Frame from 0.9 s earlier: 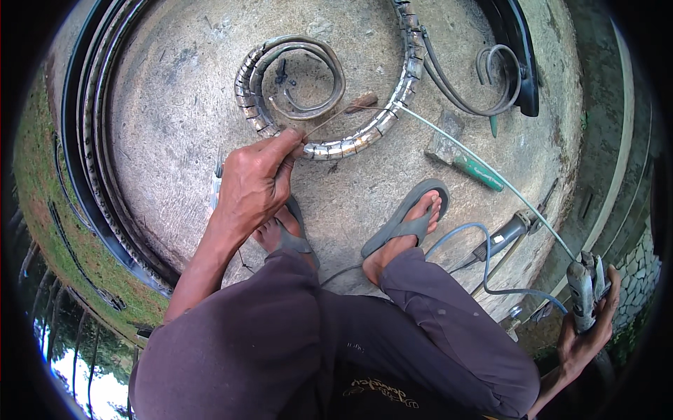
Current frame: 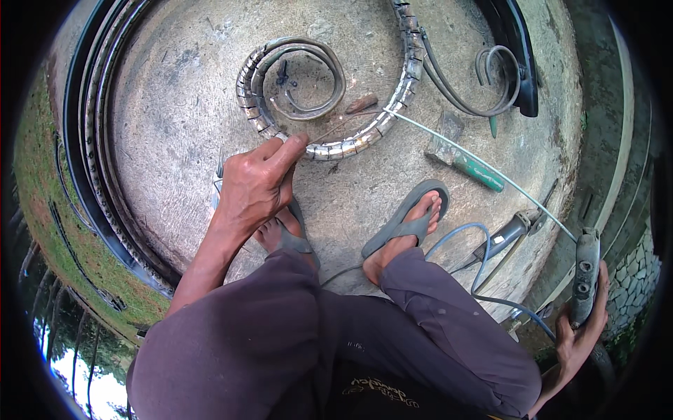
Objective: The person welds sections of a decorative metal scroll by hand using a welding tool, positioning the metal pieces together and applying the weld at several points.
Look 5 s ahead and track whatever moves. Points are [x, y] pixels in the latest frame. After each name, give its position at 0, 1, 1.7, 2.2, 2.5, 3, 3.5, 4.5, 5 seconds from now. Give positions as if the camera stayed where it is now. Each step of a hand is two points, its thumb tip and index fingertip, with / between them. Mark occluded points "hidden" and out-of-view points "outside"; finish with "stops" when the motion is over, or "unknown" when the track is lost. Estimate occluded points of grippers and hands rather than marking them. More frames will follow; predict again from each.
welding electrode holder with rod: [585, 277] [579, 286] [578, 292] [577, 293] [577, 292] [579, 292] [581, 283] [576, 280] [575, 281]
right hand: [569, 318]/[595, 264] [576, 314]/[609, 266] [576, 317]/[609, 269] [576, 315]/[609, 267] [577, 316]/[610, 267] [577, 317]/[609, 269] [575, 306]/[609, 267] [570, 319]/[602, 267] [569, 318]/[602, 265]

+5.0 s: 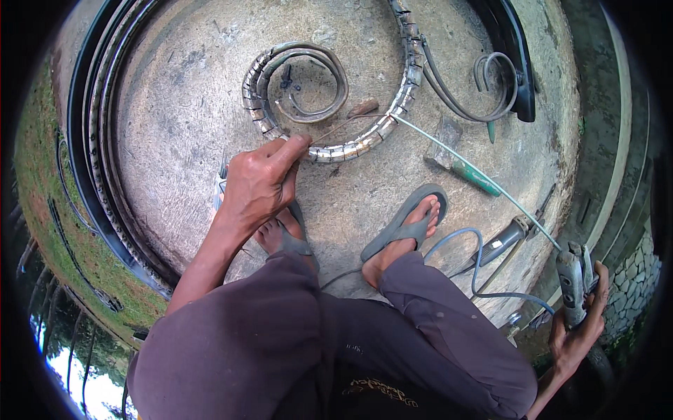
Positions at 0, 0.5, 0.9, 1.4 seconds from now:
welding electrode holder with rod: [572, 281] [575, 285] [590, 296] [571, 286]

